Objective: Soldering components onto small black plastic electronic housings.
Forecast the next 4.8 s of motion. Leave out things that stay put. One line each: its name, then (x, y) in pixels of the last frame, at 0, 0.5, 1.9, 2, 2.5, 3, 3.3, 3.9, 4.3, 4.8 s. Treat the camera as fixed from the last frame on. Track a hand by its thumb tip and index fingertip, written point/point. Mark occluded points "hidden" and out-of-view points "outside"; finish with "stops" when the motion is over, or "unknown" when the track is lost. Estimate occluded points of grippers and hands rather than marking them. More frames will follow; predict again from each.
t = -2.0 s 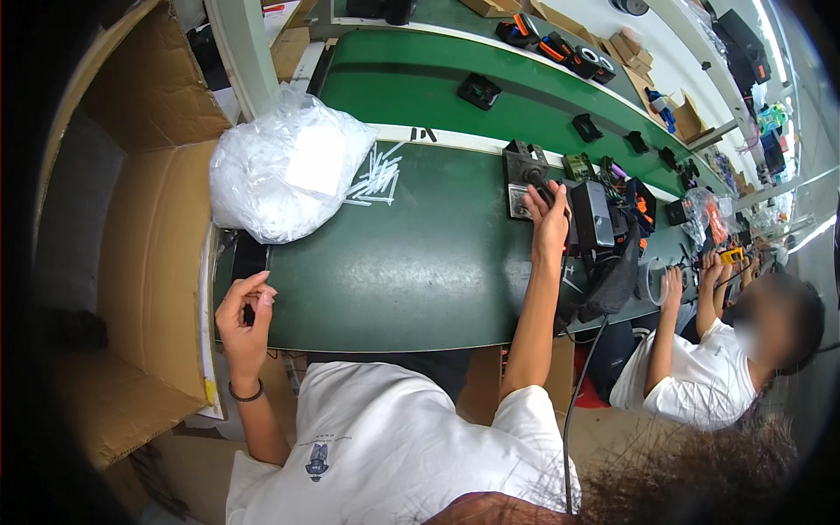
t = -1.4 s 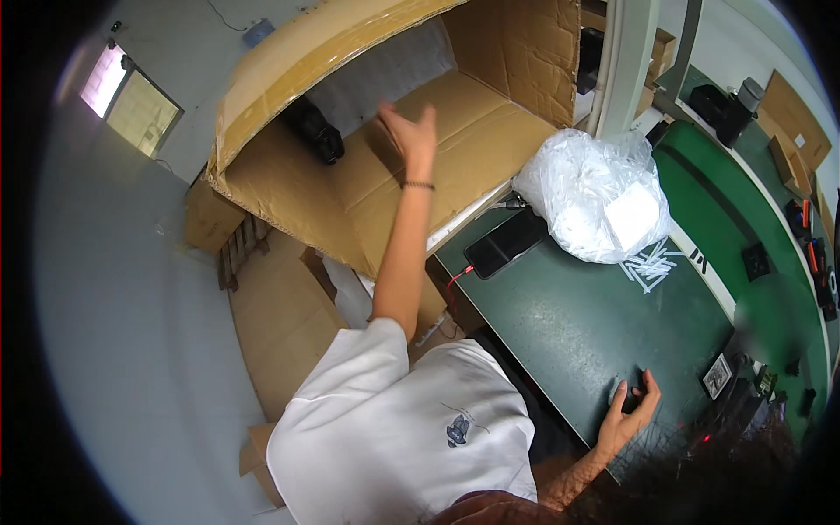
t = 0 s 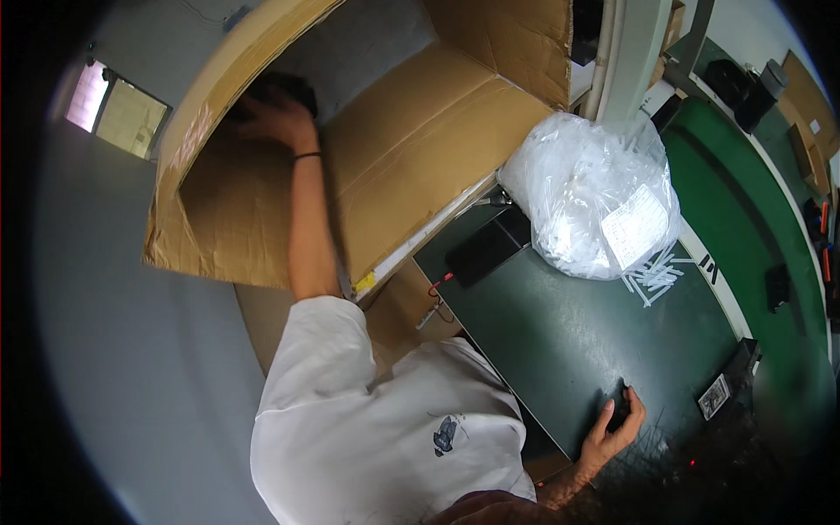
black square plastic housing: hidden (586, 381) (600, 452) (604, 449) (621, 434) (620, 422) stops
black square plastic housing: hidden hidden (591, 405) (591, 405) (597, 398) (600, 388) stops
black square plastic housing: hidden hidden (604, 350) (604, 350) (579, 357) (574, 344) stops
black square plastic housing: (281, 100) (611, 321) (553, 310) (558, 315) (544, 312) (533, 305) stops
thin translucent white plastic strip: hidden hidden hidden hidden hidden hidden (646, 300) (592, 425) (589, 448) (579, 437)
left hand: (276, 84)/(234, 91) (578, 367)/(594, 321) (534, 329)/(567, 281) (542, 344)/(585, 321) (528, 355)/(561, 343) (495, 270)/(507, 238) (487, 292)/(496, 256) (568, 420)/(595, 403) (571, 433)/(583, 427) (567, 427)/(582, 427)
right hand: (613, 404)/(631, 390) (569, 407)/(639, 377) (568, 449)/(618, 468) (557, 441)/(608, 438) (576, 433)/(604, 413) (646, 329)/(662, 313) (644, 302)/(652, 292) (583, 418)/(597, 419) (570, 438)/(582, 437) (573, 457)/(583, 444)

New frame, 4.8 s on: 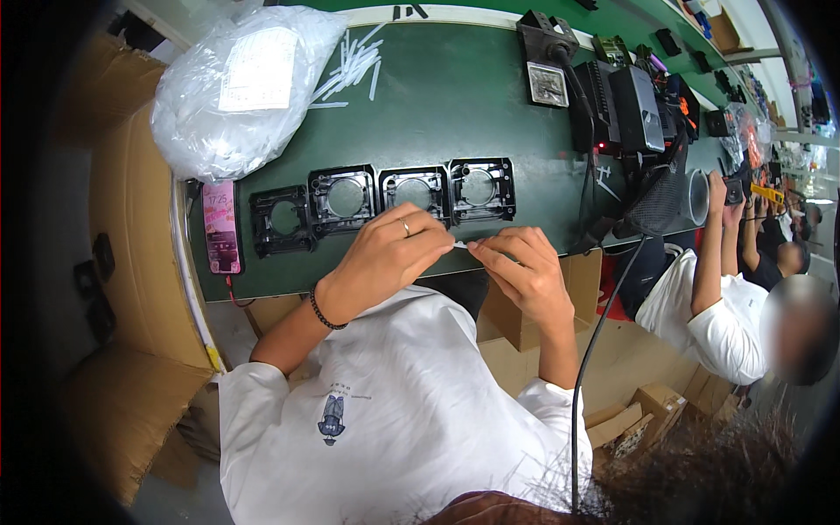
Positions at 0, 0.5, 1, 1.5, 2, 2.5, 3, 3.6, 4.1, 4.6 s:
black square plastic housing: (480, 189) (482, 191) (484, 192) (484, 194) (486, 193) (487, 191) (486, 167) (469, 125) stops
black-handled soldering iron: (566, 67) (566, 67) (566, 67) (566, 67) (566, 67) (571, 77) (583, 159) (520, 209) stops
thin translucent white plastic strip: (462, 245) (470, 223) (467, 223) (474, 223) (482, 218) (485, 216) (479, 190) (470, 155) stops
left hand: (440, 252)/(449, 237) (448, 230)/(471, 167) (448, 228)/(471, 168) (444, 230)/(475, 167) (435, 161)/(441, 108) (448, 224)/(471, 152) (462, 206)/(484, 133) (446, 176)/(464, 102) (448, 175)/(469, 104) (447, 177)/(470, 107)
right hand: (485, 263)/(472, 246) (499, 242)/(476, 221) (495, 242)/(472, 222) (499, 252)/(490, 227) (498, 239)/(498, 211) (549, 92)/(558, 80) (584, 179)/(593, 170) (515, 222)/(531, 224) stops

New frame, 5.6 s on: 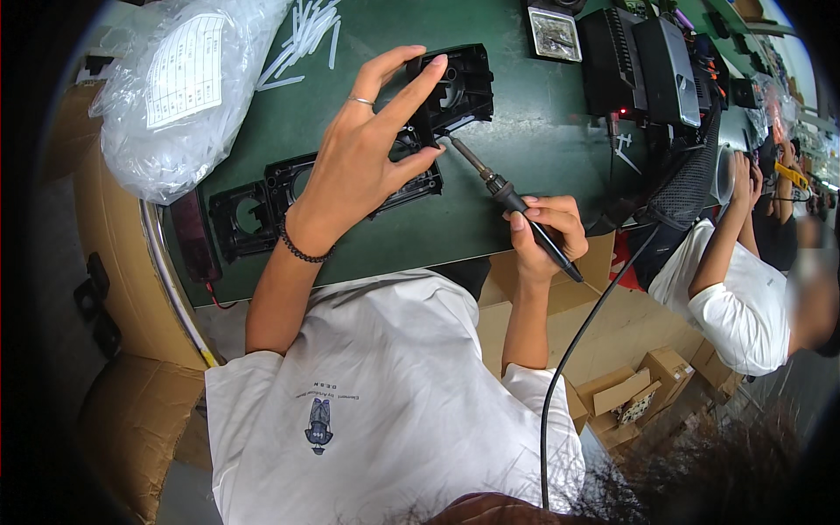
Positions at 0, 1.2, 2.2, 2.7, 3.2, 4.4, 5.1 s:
black square plastic housing: (407, 176) (407, 176) (392, 161) (395, 161) (396, 161) (419, 167) (418, 165)
black-handled soldering iron: (505, 196) (527, 166) (494, 152) (501, 155) (497, 151) hidden (518, 161)
thin translucent white plastic strip: hidden hidden (360, 104) (368, 103) (360, 132) (410, 192) (414, 195)
right hand: (505, 212)/(527, 210) (463, 189)/(458, 161) (437, 201)/(441, 162) (437, 201)/(440, 166) (435, 201)/(429, 173) unknown

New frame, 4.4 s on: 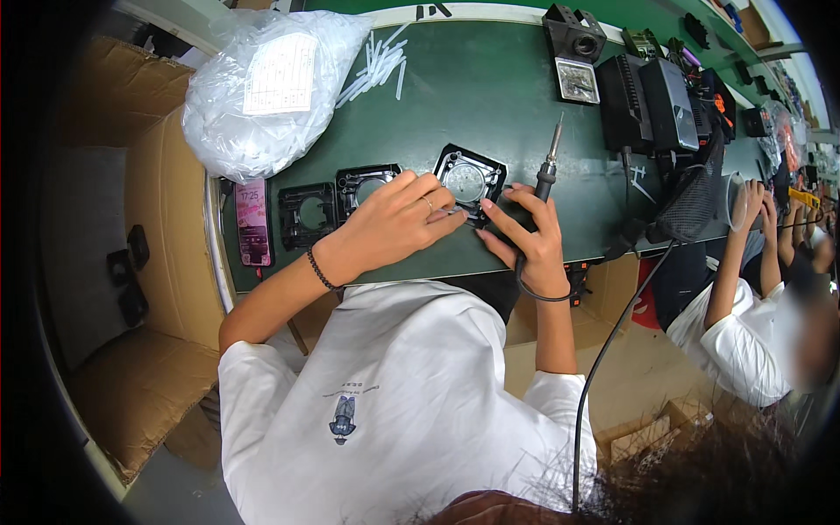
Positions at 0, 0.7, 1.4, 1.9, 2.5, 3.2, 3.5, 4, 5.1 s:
black square plastic housing: (469, 182) (467, 182) (463, 181) (455, 128) (452, 126) (449, 126) (449, 125) (450, 124) outside
black-handled soldering iron: hidden (546, 178) (546, 175) (544, 208) (524, 213) (523, 211) (521, 214) (513, 214) (562, 197)
thin translucent white plastic strip: (457, 210) (459, 214) (455, 206) (464, 160) (467, 160) (467, 158) (468, 159) (470, 158) hidden
left hand: (436, 225)/(462, 214) (435, 229)/(462, 218) (431, 213)/(473, 162) (441, 175)/(460, 106) (439, 175)/(463, 106) (437, 172)/(463, 107) (438, 171)/(463, 107) (438, 171)/(463, 107) (494, 21)/outside

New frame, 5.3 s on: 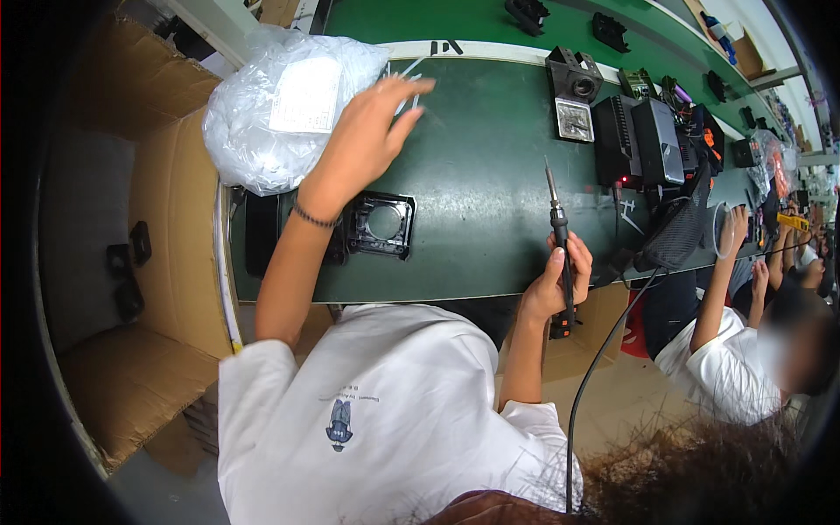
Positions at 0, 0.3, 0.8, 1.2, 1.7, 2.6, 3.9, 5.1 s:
black square plastic housing: (382, 224) (382, 224) (382, 224) (400, 227) (401, 226) (406, 224) (412, 219) (447, 162)
black-handled soldering iron: (559, 223) (550, 219) (481, 200) (489, 200) (486, 204) (488, 200) (487, 202) (509, 233)
thin translucent white plastic strip: hidden hidden (394, 167) (402, 258) (406, 257) (408, 253) (404, 247) (453, 185)
left hand: (425, 104)/(429, 72) (413, 114)/(416, 103) (378, 180)/(389, 161) (389, 269)/(413, 255) (393, 274)/(416, 256) (393, 268)/(415, 253) (368, 272)/(392, 248) (436, 208)/(438, 138)
right hand: (558, 249)/(567, 241) (550, 247)/(559, 238) (431, 266)/(428, 228) (441, 266)/(436, 240) (440, 264)/(432, 239) (441, 263)/(434, 237) (438, 266)/(437, 240) (513, 251)/(528, 251)

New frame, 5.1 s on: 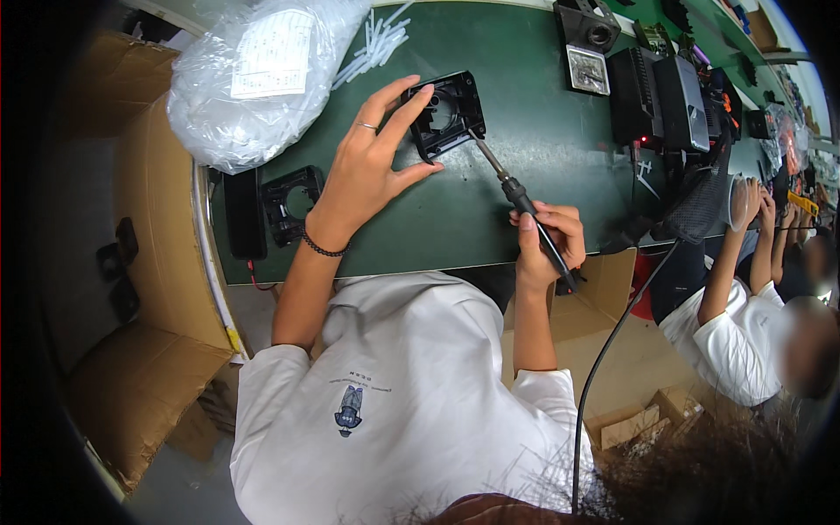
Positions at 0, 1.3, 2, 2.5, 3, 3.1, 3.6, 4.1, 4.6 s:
black square plastic housing: (445, 115) hidden (445, 113) (445, 114) (446, 115) (446, 115) (445, 113) (446, 110) outside
black-handled soldering iron: (517, 194) (511, 201) (504, 207) (495, 207) (496, 207) (496, 207) (516, 201) (539, 204) (574, 187)
right hand: (522, 214)/(539, 214) (513, 220)/(532, 222) (507, 225)/(525, 226) (499, 228)/(517, 224) (498, 228)/(516, 224) (498, 228)/(516, 224) (519, 220)/(535, 222) (544, 223)/(559, 225) (560, 212)/(576, 209)

